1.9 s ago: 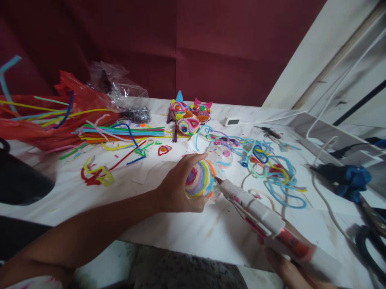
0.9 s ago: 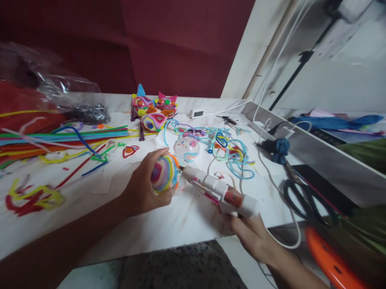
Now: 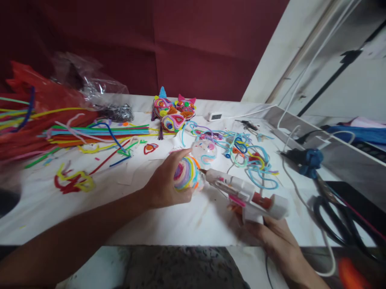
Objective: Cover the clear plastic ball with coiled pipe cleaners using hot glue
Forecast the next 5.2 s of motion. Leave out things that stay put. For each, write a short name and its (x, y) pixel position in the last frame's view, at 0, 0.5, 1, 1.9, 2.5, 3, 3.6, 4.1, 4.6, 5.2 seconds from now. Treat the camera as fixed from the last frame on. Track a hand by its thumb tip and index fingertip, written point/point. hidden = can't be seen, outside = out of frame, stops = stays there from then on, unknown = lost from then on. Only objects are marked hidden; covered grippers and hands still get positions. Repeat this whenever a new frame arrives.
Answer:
plastic ball wrapped in colorful pipe cleaners: (188, 174) (188, 174) (179, 165) (180, 170) (184, 173) stops
white hot glue gun: (246, 195) (254, 195) (231, 198) (221, 191) (217, 197) stops
left hand: (189, 184)/(191, 152) (191, 185)/(190, 151) (183, 175)/(184, 145) (183, 179)/(189, 159) (184, 183)/(192, 162) (183, 184)/(191, 163) (182, 185)/(194, 164) (183, 183)/(191, 162) stops
right hand: (243, 219)/(238, 222) (252, 228)/(241, 228) (237, 209)/(241, 224) (229, 189)/(223, 189) (186, 168)/(200, 175) (185, 170)/(201, 174) (187, 169)/(197, 174) stops

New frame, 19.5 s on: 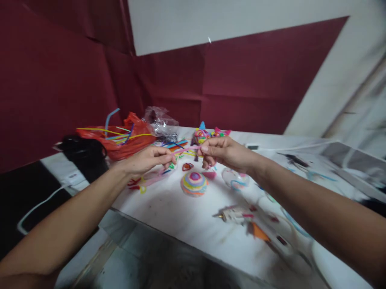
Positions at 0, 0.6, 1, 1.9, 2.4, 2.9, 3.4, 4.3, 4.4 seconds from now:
bright pink pipe cleaner: (186, 151) (261, 184) (262, 191) (251, 194) (255, 200) (287, 198) (309, 197) (344, 210) (344, 210)
left hand: (179, 159)/(171, 165) (196, 171)/(187, 176) (199, 170)/(195, 176) (187, 172)/(192, 176) (188, 179)/(193, 184) (185, 193)/(195, 171) (185, 190)/(200, 173) (191, 194)/(207, 178) (192, 194)/(207, 178)
right hand: (196, 151)/(201, 157) (319, 189)/(308, 198) (335, 209)/(326, 219) (320, 221)/(338, 250) (335, 224)/(327, 236) unknown

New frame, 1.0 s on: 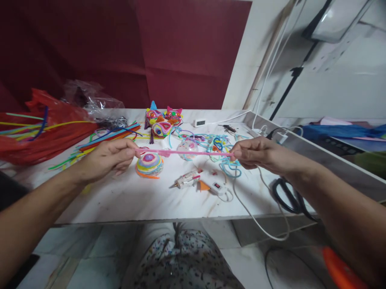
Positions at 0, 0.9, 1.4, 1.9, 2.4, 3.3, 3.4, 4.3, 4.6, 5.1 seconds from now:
plastic ball wrapped in colorful pipe cleaners: (149, 165) (149, 165) (149, 165) (149, 168) (150, 166) (153, 166) (153, 167) (151, 143) (158, 152) (160, 150)
bright pink pipe cleaner: (186, 153) (187, 160) (192, 164) (217, 157) (231, 153) (247, 155) stops
left hand: (139, 151)/(138, 159) (131, 157)/(140, 160) (134, 164)/(142, 167) (140, 179)/(148, 155) (140, 176)/(154, 156) (145, 178)/(161, 159) (147, 178)/(162, 159) (140, 132)/(156, 132) (149, 140)/(164, 142) (154, 134)/(171, 148)
right hand: (234, 153)/(233, 162) (230, 165)/(241, 179) (239, 164)/(238, 174) unknown

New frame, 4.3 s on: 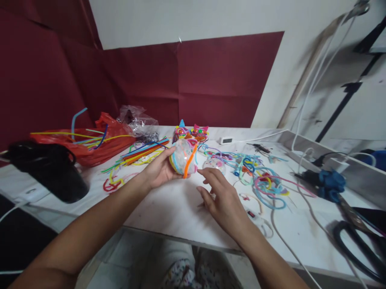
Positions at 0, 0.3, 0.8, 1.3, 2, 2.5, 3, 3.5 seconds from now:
plastic ball wrapped in colorful pipe cleaners: (183, 157) (189, 166) (191, 165) (202, 162) (203, 163) (200, 169) (192, 162) (194, 163)
white hot glue gun: (247, 215) (247, 215) (247, 215) (247, 215) (247, 215) (247, 215) (247, 215) (228, 196)
left hand: (176, 147)/(188, 148) (182, 155)/(194, 157) (188, 150)/(201, 164) (206, 184)/(198, 147) (208, 180)/(204, 150) (206, 186)/(204, 158) (198, 172)/(193, 152) (200, 172)/(193, 153)
right hand: (201, 185)/(195, 172) (190, 183)/(187, 185) (194, 180)/(196, 190) (203, 172)/(206, 180) (203, 169)/(207, 182) (197, 175)/(207, 186) (250, 199)/(245, 197) (239, 209)/(238, 197)

